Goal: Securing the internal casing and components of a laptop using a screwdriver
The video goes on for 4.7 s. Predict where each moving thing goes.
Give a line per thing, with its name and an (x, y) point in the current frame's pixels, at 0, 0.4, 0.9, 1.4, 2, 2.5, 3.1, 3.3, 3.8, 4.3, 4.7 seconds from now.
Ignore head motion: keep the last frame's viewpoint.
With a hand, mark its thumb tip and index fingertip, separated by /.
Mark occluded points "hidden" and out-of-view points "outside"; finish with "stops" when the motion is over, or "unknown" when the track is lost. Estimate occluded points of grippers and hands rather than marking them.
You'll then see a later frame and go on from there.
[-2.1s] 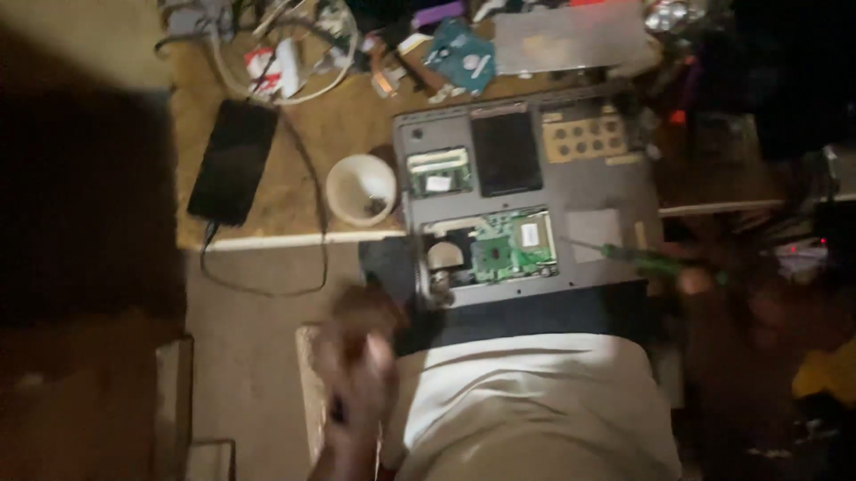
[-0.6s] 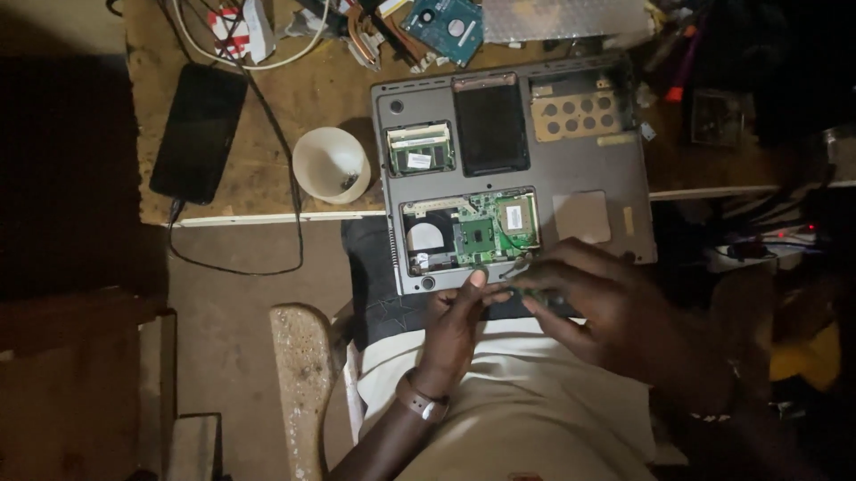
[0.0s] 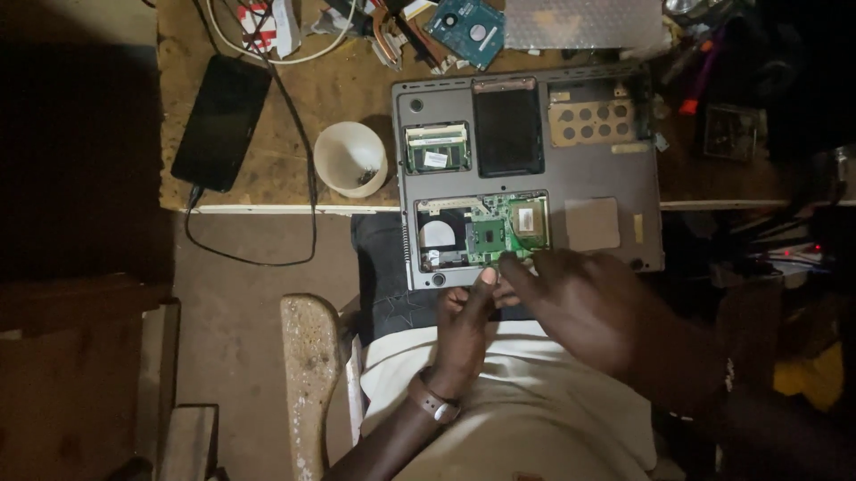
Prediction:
gray laptop: (527, 179) (529, 179) (525, 181) (536, 186) (544, 197) (547, 190) (525, 195) (529, 183) (540, 184) (534, 185) (529, 181)
left hand: (490, 274)/(483, 318) (490, 274)/(496, 311) (489, 272)/(485, 319) (495, 273)/(511, 291) (495, 270)/(484, 303) (493, 272)/(507, 302) (491, 270)/(509, 302) (491, 262)/(490, 293) (495, 264)/(493, 294) (502, 256)/(503, 280) (503, 264)/(512, 283)
right hand: (538, 290)/(512, 267) (531, 298)/(496, 267) (541, 289)/(515, 275) (538, 301)/(527, 277) (515, 304)/(487, 257) (545, 306)/(506, 271) (536, 303)/(509, 284) (543, 305)/(513, 276) (540, 319)/(506, 290) (532, 302)/(516, 266) (519, 310)/(498, 267)

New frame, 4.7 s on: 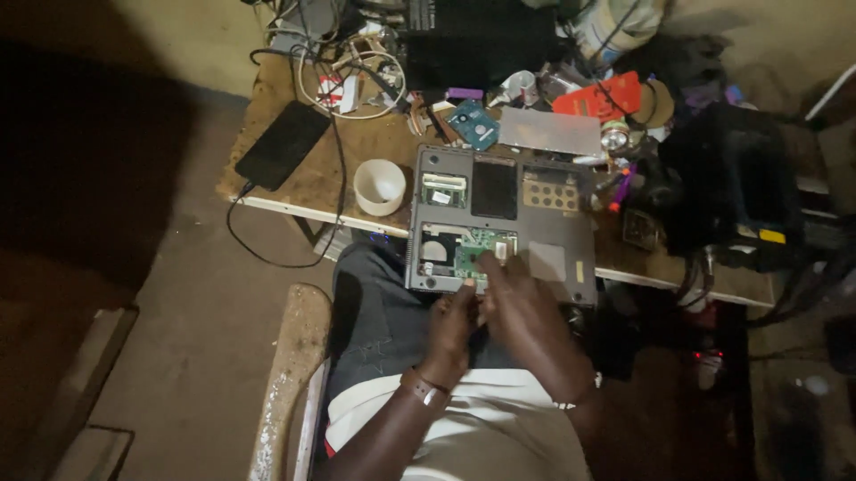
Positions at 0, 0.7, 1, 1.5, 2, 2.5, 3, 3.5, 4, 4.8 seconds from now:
green-handled screwdriver: hidden (503, 285) (531, 270) (523, 265) (506, 271) (503, 269) (500, 268) (497, 266) (500, 268) (504, 272)
left hand: (475, 287)/(480, 304) (468, 305)/(465, 310) (469, 301)/(485, 307) (482, 299)/(496, 300) (489, 289)/(496, 292) (491, 285)/(494, 280) (488, 287)/(492, 282) (489, 288)/(494, 289) (489, 287)/(495, 283) (496, 297)/(493, 297)
right hand: (487, 299)/(477, 265) (502, 288)/(501, 285) (516, 274)/(514, 271) (512, 274)/(505, 261) (511, 298)/(496, 285) (498, 296)/(487, 280) (496, 292)/(494, 282) (496, 300)/(478, 267) (493, 289)/(491, 270) (493, 292)/(479, 274)

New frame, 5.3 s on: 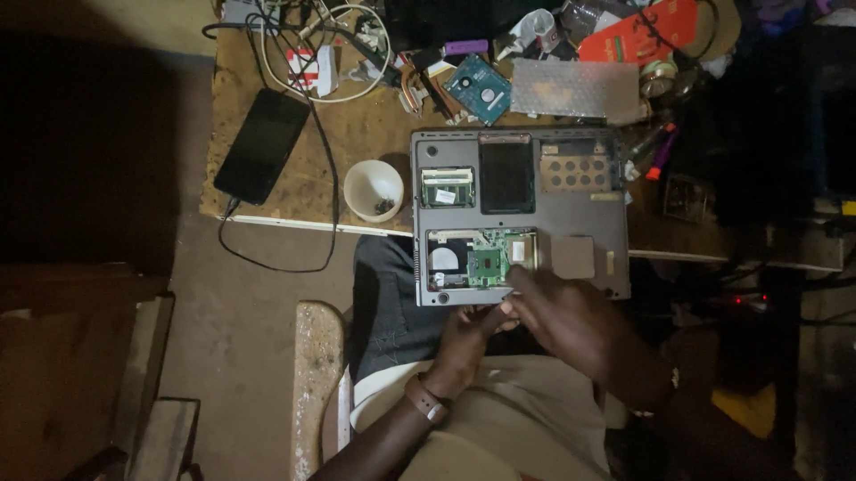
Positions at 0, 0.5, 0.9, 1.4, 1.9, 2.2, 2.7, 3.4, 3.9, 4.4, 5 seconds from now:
green-handled screwdriver: (531, 298) (541, 299) (549, 300) (540, 302) (548, 300) (578, 295) (619, 289) (592, 294) (564, 290) stops
left hand: (516, 301)/(513, 296) (516, 303)/(512, 293) (515, 304)/(517, 296) (513, 304)/(514, 294) (512, 303)/(516, 294) (512, 308)/(518, 301) (517, 308)/(525, 303) (523, 307)/(528, 299) (540, 301)/(543, 291) (546, 295)/(545, 294) (541, 298)/(544, 285)
right hand: (514, 308)/(509, 285) (515, 304)/(509, 284) (539, 302)/(536, 278) (527, 302)/(523, 279) (534, 303)/(528, 278) (564, 301)/(555, 270) (608, 293)/(602, 265) (580, 302)/(577, 275) (565, 306)/(558, 298) (555, 296)/(549, 276) (571, 304)/(550, 283)

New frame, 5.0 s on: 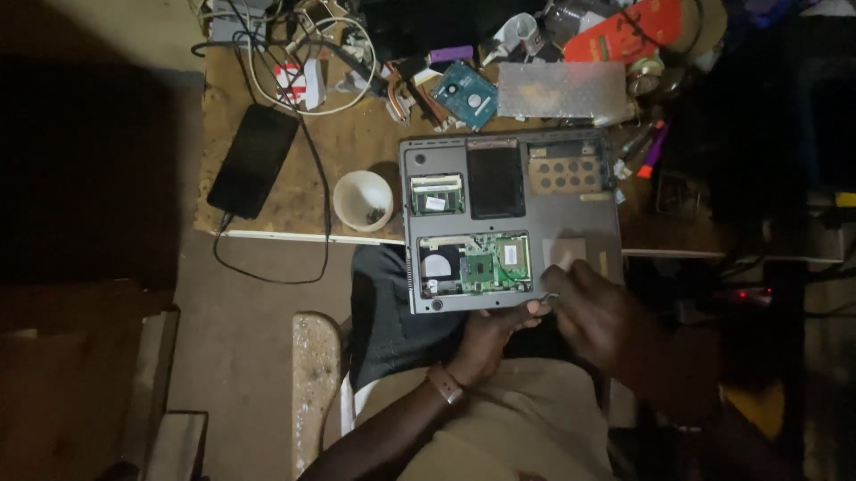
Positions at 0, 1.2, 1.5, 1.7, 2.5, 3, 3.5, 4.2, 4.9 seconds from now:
green-handled screwdriver: (552, 298) (549, 299) (560, 302) (559, 301) (555, 298) (560, 299) (560, 294) (596, 300) (594, 306)
white plastic cup of screws: (362, 200) (362, 200) (362, 200) (362, 200) (362, 200) (362, 200) (362, 200) (362, 200) (440, 251)
left hand: (536, 305)/(540, 291) (535, 304)/(539, 293) (543, 304)/(544, 305) (541, 303)/(542, 304) (536, 307)/(538, 308) (538, 305)/(546, 303) (536, 306)/(548, 301) (404, 249)/(386, 231) (461, 278)/(409, 192)
right hand: (566, 311)/(543, 291) (560, 319)/(535, 297) (561, 308)/(549, 285) (554, 301)/(547, 284) (561, 304)/(553, 288) (561, 314)/(557, 297) (565, 305)/(564, 303) (588, 317)/(590, 293) (607, 326)/(596, 297)

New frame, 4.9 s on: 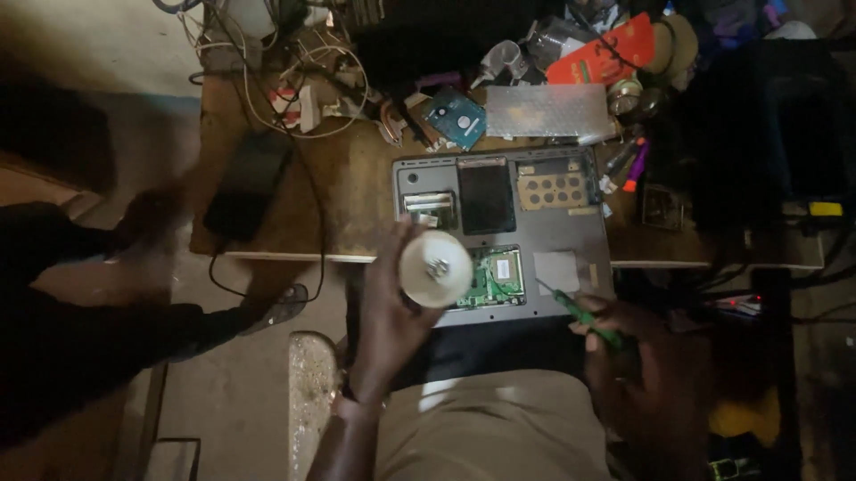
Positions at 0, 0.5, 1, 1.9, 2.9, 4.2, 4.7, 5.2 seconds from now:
green-handled screwdriver: (584, 317) (583, 357) (544, 346) (534, 342) (561, 338) (667, 314) (642, 331) (631, 337)
white plastic cup of screws: (435, 269) (482, 312) (493, 323) (495, 323) (496, 319) (351, 184) stops
small metal screw: hidden hidden hidden hidden (501, 310) (578, 277) (559, 296) (559, 306)
left hand: (456, 294)/(402, 213) (492, 344)/(462, 249) (502, 354)/(477, 261) (501, 351)/(482, 267) (503, 348)/(482, 261) (386, 202)/(310, 156) (554, 309)/(549, 273) (556, 307)/(554, 298)
right hand: (597, 336)/(586, 308) (593, 372)/(609, 353) (543, 357)/(541, 336) (534, 358)/(540, 335) (571, 355)/(580, 341) (676, 319)/(707, 315) (650, 337)/(679, 330) (634, 347)/(650, 335)

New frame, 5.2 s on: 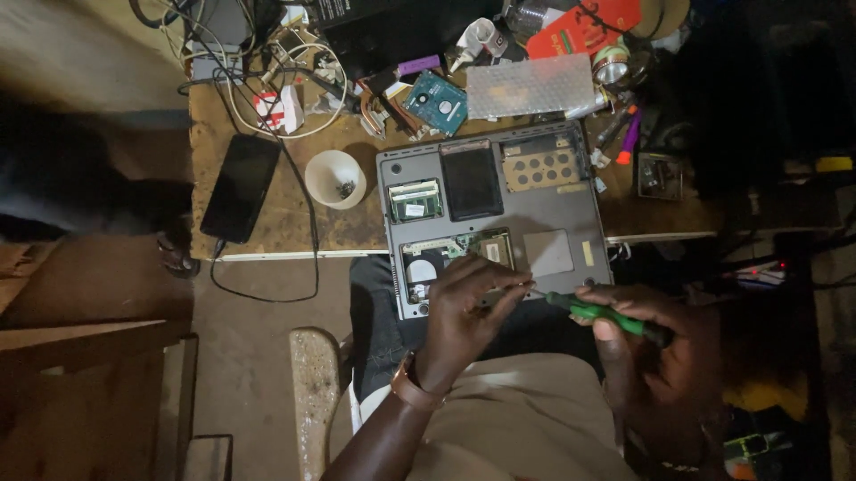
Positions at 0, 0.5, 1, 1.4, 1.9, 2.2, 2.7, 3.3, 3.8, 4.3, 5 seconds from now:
green-handled screwdriver: (602, 314) (605, 322) (622, 311) (678, 306) (703, 308) (680, 299) (671, 292) (652, 287) (598, 329) (578, 326) hidden
gray laptop: (492, 216) (492, 216) (492, 216) (492, 216) (492, 216) (490, 219) (493, 219) (488, 219) (467, 219) stops
small metal screw: (531, 287) (534, 292) (543, 284) (586, 287) (634, 291) (622, 286) hidden hidden hidden hidden hidden
left hand: (532, 288)/(528, 279) (536, 292)/(532, 286) (543, 292)/(540, 276) (560, 355)/(558, 351) (588, 321)/(584, 299) (599, 306)/(602, 298) (606, 303)/(609, 287) (583, 286)/(593, 292) (540, 309)/(546, 309) (543, 308)/(548, 298) (544, 303)/(544, 324)
right hand: (605, 324)/(621, 311) (602, 330)/(616, 317) (625, 317)/(647, 302) (676, 310)/(697, 294) (704, 307)/(719, 296) (686, 302)/(703, 291) (668, 298)/(681, 280) (633, 295)/(633, 273) (590, 336)/(584, 320) (579, 337)/(562, 313) (571, 340)/(560, 304)

